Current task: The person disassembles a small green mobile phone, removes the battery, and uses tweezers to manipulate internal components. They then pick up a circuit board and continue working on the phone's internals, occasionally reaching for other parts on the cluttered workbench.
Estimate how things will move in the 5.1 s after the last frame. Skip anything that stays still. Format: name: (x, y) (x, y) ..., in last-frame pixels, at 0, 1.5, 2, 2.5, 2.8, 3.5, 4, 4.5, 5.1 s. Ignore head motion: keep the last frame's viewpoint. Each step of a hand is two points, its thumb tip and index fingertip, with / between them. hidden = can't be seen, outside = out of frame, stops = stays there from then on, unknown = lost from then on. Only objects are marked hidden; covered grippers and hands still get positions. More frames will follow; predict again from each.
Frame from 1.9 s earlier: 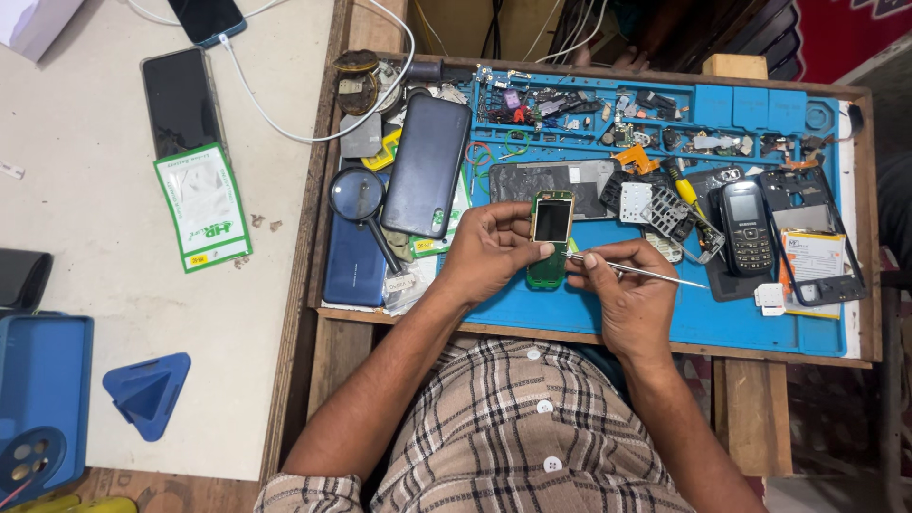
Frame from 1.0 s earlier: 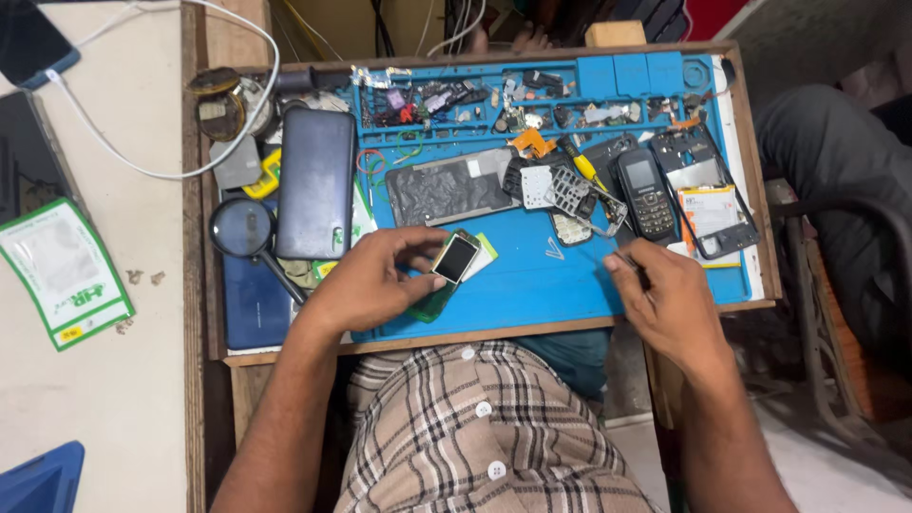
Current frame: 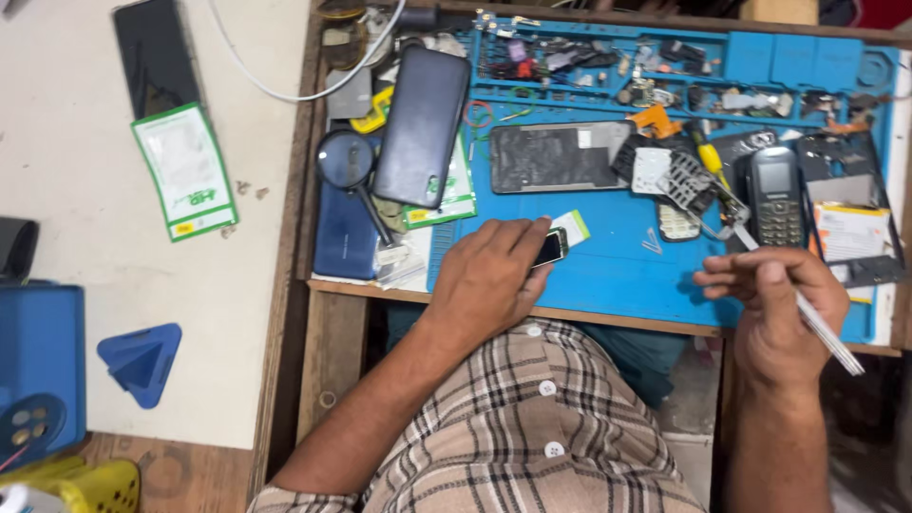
green phone circuit board with screen: (546, 249) (551, 247) (525, 246) (572, 259) (573, 259) (567, 266) stops
metal tweezers: (802, 304) (655, 200) (634, 171) (660, 176) (672, 160) (717, 150) (764, 146) (802, 142) (681, 164)
grey smartphone screen panel: (559, 157) (559, 157) (559, 157) (568, 165) (576, 153) (591, 135) (621, 132) (664, 130) (570, 160)
black plastic phone housing: (633, 157) hidden hidden hidden (655, 152) (669, 142) (696, 141) (676, 147) (646, 155)
left hand: (548, 273)/(546, 220) (565, 269)/(580, 206) (536, 266)/(547, 215) (569, 280)/(586, 228) (569, 281)/(588, 227) (558, 287)/(575, 237) stops
right hand: (772, 267)/(748, 269) (630, 220)/(645, 146) (613, 214)/(630, 153) (634, 205)/(644, 144) (631, 196)/(658, 137) (647, 183)/(682, 135) (682, 181)/(713, 131) (710, 167)/(744, 130) (621, 200)/(660, 151)

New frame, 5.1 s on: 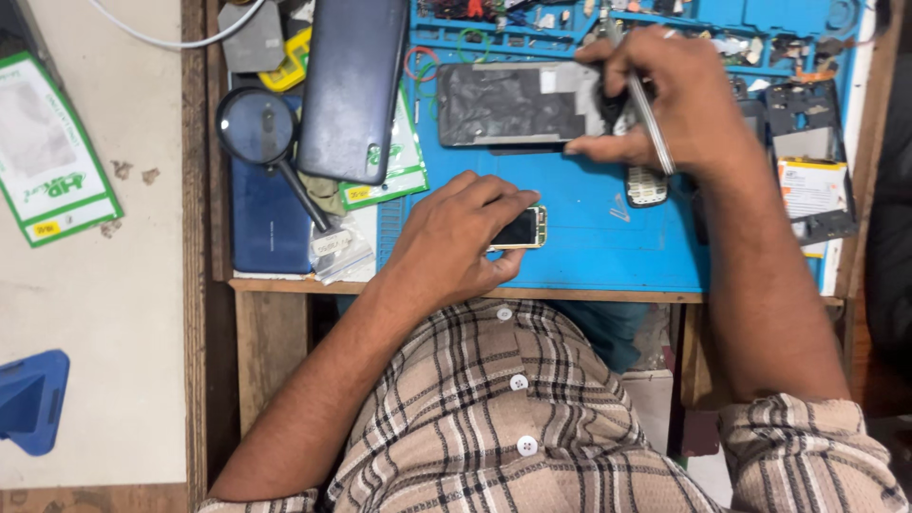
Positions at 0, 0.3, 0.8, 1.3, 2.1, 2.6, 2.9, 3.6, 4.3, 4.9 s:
green phone circuit board with screen: (517, 229) (516, 228) (517, 231) (518, 230) (517, 229) (517, 232) (516, 231) (517, 227) (527, 205) (527, 181)
metal tweezers: (643, 108) (650, 116) (708, 136) (659, 105) (653, 92) (670, 99) (663, 116) (778, 99) (802, 176) outside
grey smartphone screen panel: (519, 103) (507, 118) stops
black plastic phone housing: (613, 104) (596, 119) (610, 124) (609, 141) stops
metal keypad frame with white sheet: hidden (627, 128) (656, 162) (653, 199) stops
orange flex cable: hidden hidden (630, 85) (610, 54) stops
tiny dark phone component: hidden hidden hidden hidden hidden hidden hidden (678, 80) (717, 148) hidden
left hand: (511, 252)/(532, 196) (512, 254)/(532, 197) (517, 252)/(534, 197) (520, 253)/(535, 197) (517, 251)/(532, 198) (515, 255)/(533, 200) (515, 252)/(532, 199) (516, 250)/(533, 194) (527, 233)/(543, 172) (539, 207)/(545, 140)
right hand: (574, 150)/(620, 92) (577, 152)/(628, 98) (661, 130)/(691, 123) (648, 93)/(652, 88) (627, 88)/(648, 69) (639, 99)/(661, 89) (636, 106)/(647, 93) (700, 78)/(738, 78) (745, 154)/(790, 155) outside/(861, 168)

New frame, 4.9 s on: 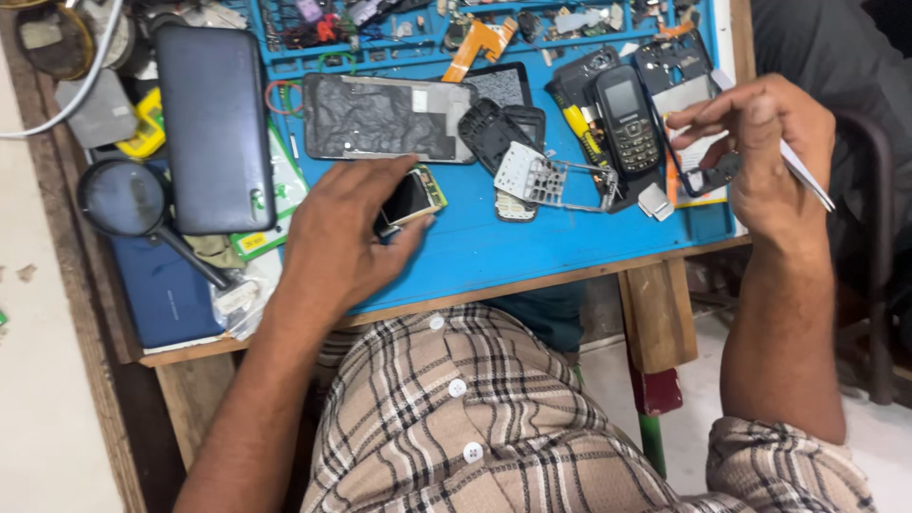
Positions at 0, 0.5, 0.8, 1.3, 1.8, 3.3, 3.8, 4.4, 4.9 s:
green phone circuit board with screen: (406, 201) (373, 202) (375, 232) (373, 239) (376, 248) (363, 240) stops
metal tweezers: (784, 150) (683, 272) (557, 303) (550, 284) (559, 272) (480, 280) (517, 304) (542, 287) (560, 302)
left hand: (426, 223)/(411, 158) (388, 206)/(379, 151) (348, 209)/(392, 174) (331, 205)/(399, 183) (321, 206)/(407, 191) (301, 208)/(388, 176) (282, 204)/(378, 167) (298, 201)/(377, 173) (302, 207)/(377, 171)
right hand: (752, 109)/(716, 115) (623, 249)/(608, 227) (519, 282)/(511, 261) (512, 272)/(508, 261) (518, 264)/(517, 244) (501, 260)/(497, 251) (530, 301)/(531, 289) (496, 293)/(504, 284) (491, 290)/(496, 280)

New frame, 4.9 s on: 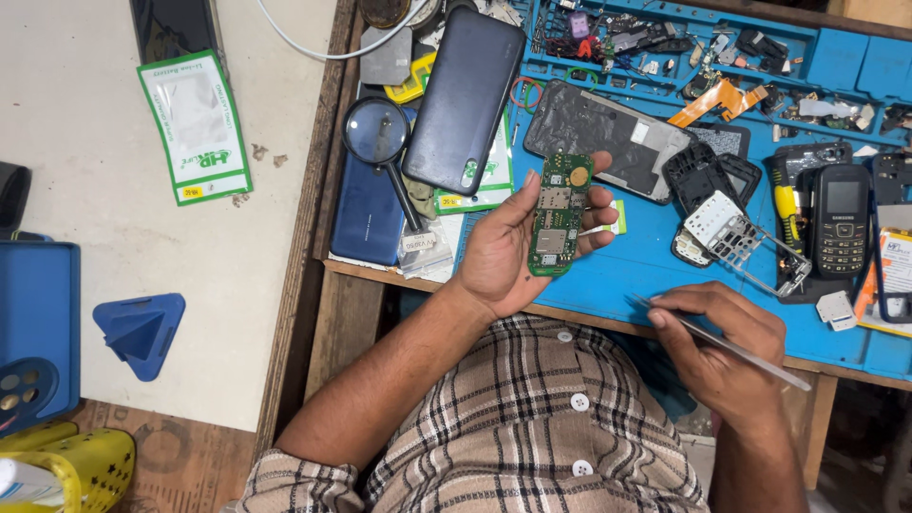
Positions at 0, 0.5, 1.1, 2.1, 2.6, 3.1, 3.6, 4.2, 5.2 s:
green phone circuit board with screen: (559, 214) (581, 204) (608, 259) (599, 266) (599, 266) (599, 267) (599, 270) stops
metal tweezers: (727, 345) (733, 329) (710, 328) (681, 319) (682, 319) (683, 320) (706, 318) (687, 327) (689, 329)
left hand: (528, 170)/(600, 162) (575, 199)/(613, 170) (607, 293)/(620, 239) (606, 297)/(619, 247) (606, 297)/(619, 249) (605, 298)/(618, 249) (590, 302)/(621, 258) (585, 303)/(622, 264) (586, 301)/(622, 269)
right hand: (653, 307)/(662, 300) (685, 300)/(691, 286) (667, 291)/(677, 280) (644, 284)/(650, 278) (641, 284)/(648, 279) (642, 285)/(648, 279) (655, 291)/(662, 283) (636, 295)/(645, 290) (636, 297)/(644, 294)

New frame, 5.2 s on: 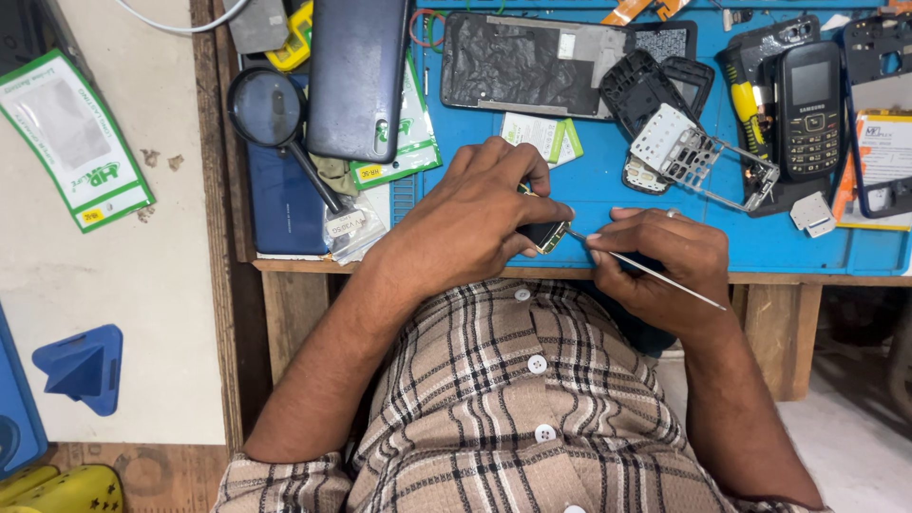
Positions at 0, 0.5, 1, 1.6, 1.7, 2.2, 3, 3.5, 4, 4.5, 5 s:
green phone circuit board with screen: (543, 231) (541, 231) (543, 233) (546, 233) (544, 232) (547, 231) (547, 232) (547, 233) (545, 232) (544, 232) (565, 208)
metal tweezers: (650, 272) (644, 272) (647, 272) (647, 274) (644, 275) (646, 272) (646, 273) (647, 269) (645, 270) (644, 270) (705, 255)
left hand: (534, 260)/(568, 219) (532, 259)/(567, 220) (533, 259)/(568, 220) (534, 258)/(569, 219) (538, 259)/(572, 218) (536, 259)/(570, 219) (538, 261)/(572, 217) (538, 259)/(572, 218) (535, 258)/(570, 219) (535, 259)/(570, 216) (567, 243)/(598, 187)
right hand: (591, 244)/(598, 241) (591, 246)/(597, 242) (593, 248)/(595, 243) (593, 254)/(594, 248) (594, 253)/(595, 248) (594, 251)/(595, 245) (593, 251)/(596, 247) (592, 249)/(599, 244) (595, 249)/(597, 242) (591, 247)/(598, 241) (650, 211)/(641, 197)

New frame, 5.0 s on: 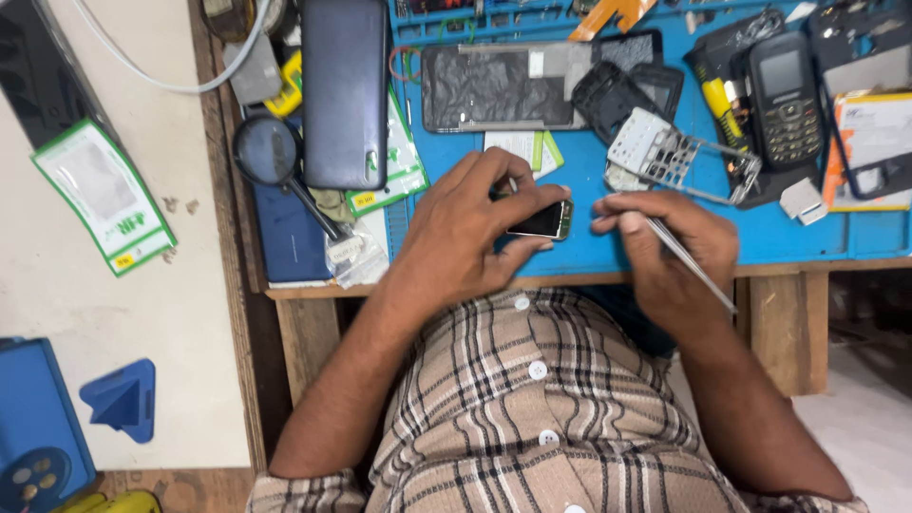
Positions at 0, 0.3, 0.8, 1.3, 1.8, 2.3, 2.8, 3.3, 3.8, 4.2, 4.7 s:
green phone circuit board with screen: (537, 218) (549, 216) (550, 224) (549, 222) (544, 213) (524, 196) (522, 206) (521, 221) (517, 217) (524, 194) (491, 191)
metal tweezers: (680, 252) (671, 234) (677, 241) (676, 243) (681, 241) (702, 236) (700, 206) (666, 183) (657, 208) (676, 233) (650, 231)
left hand: (544, 251)/(564, 196) (577, 237)/(566, 170) (580, 244)/(565, 178) (581, 244)/(561, 177) (566, 243)/(556, 169) (540, 234)/(529, 186) (538, 239)/(534, 197) (534, 254)/(532, 219) (526, 251)/(521, 216) (535, 222)/(535, 184) (503, 217)/(500, 180)
right hand: (623, 215)/(612, 202) (597, 221)/(610, 204) (601, 226)/(615, 213) (602, 226)/(616, 213) (618, 220)/(622, 205) (635, 227)/(626, 214) (662, 215)/(659, 228) (679, 196)/(657, 159) (662, 179)/(644, 154) (645, 201)/(627, 193) (621, 240)/(606, 217)

